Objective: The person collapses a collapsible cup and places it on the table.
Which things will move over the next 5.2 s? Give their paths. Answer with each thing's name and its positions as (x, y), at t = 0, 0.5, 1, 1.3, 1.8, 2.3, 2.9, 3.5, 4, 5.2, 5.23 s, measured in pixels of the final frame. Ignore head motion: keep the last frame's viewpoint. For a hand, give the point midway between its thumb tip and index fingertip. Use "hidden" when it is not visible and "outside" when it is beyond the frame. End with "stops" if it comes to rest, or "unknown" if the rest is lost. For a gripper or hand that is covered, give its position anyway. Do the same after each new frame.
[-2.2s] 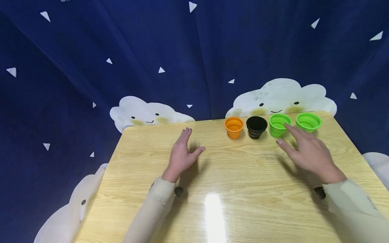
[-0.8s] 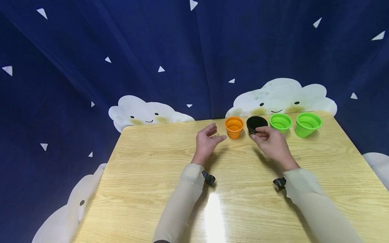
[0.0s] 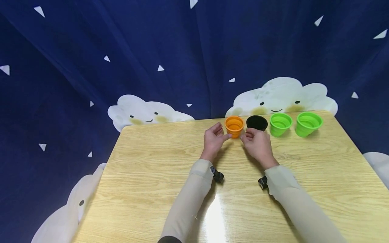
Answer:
orange collapsible cup: (235, 126) (235, 126) (234, 125) (233, 125) (231, 128) (231, 128) (230, 129) (230, 131) (230, 132) (229, 137) (229, 137)
right hand: (245, 133) (242, 133) (240, 129) (240, 128) (240, 126) (238, 126) (237, 129) (235, 130) (236, 132) (237, 129) (237, 129)

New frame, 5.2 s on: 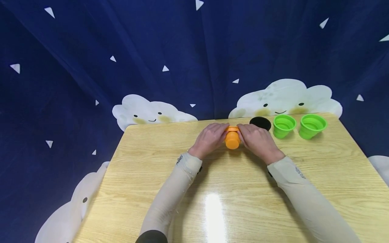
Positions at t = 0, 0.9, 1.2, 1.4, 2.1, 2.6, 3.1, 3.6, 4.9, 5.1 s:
orange collapsible cup: (232, 138) (235, 133) (236, 132) (235, 132) (231, 129) (229, 126) (230, 126) (234, 127) stops
left hand: (230, 128) (229, 133) (230, 137) (230, 138) (228, 131) (227, 128) stops

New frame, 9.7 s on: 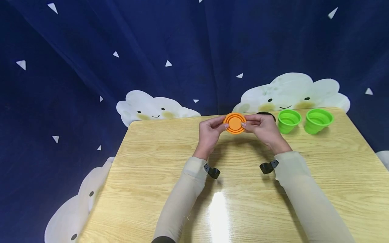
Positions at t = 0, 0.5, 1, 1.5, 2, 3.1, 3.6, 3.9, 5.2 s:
orange collapsible cup: (235, 123) (235, 121) (236, 122) (237, 122) (238, 121) (236, 120) (236, 122) (237, 123) (238, 130)
left hand: (229, 120) (228, 120) (228, 119) (230, 121) (229, 121) (232, 124) (233, 125) (233, 126) (236, 133)
right hand: (243, 121) (243, 120) (244, 120) (245, 120) (245, 119) (245, 122) (243, 125) (244, 127) (243, 135)

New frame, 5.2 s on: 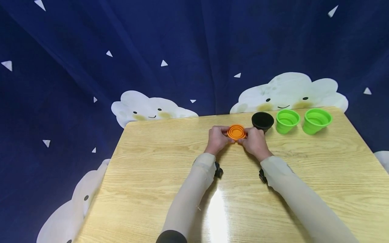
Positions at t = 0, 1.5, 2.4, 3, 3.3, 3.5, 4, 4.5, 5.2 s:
orange collapsible cup: (236, 132) (245, 141) stops
black collapsible cup: (263, 122) (263, 122) (263, 122) (264, 124) (264, 124) (264, 125) (263, 131) (265, 132) (267, 139)
left hand: (234, 134) (240, 129) (254, 122) (258, 122) (257, 120) (257, 121) (257, 123) (255, 125) (255, 126)
right hand: (241, 136) (256, 136) (272, 126) (270, 124) (269, 120) (268, 120) (268, 123) (264, 125) (267, 128)

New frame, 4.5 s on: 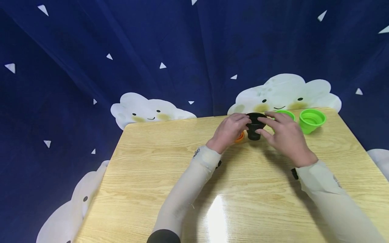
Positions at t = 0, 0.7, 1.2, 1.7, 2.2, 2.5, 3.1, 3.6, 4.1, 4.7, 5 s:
black collapsible cup: (255, 126) (255, 130) (253, 133) (260, 128) (262, 124) (258, 124) (249, 119) (250, 117) (251, 119) (251, 121) (252, 124)
left hand: (251, 125) (251, 126) (252, 123) (254, 124) (255, 134) (254, 133) (247, 123) (247, 124) (249, 125) (245, 120) (245, 121)
right hand: (260, 125) (262, 127) (263, 125) (266, 121) (265, 119) (264, 118) (258, 126) (258, 124) (259, 124) (263, 120) (263, 118)

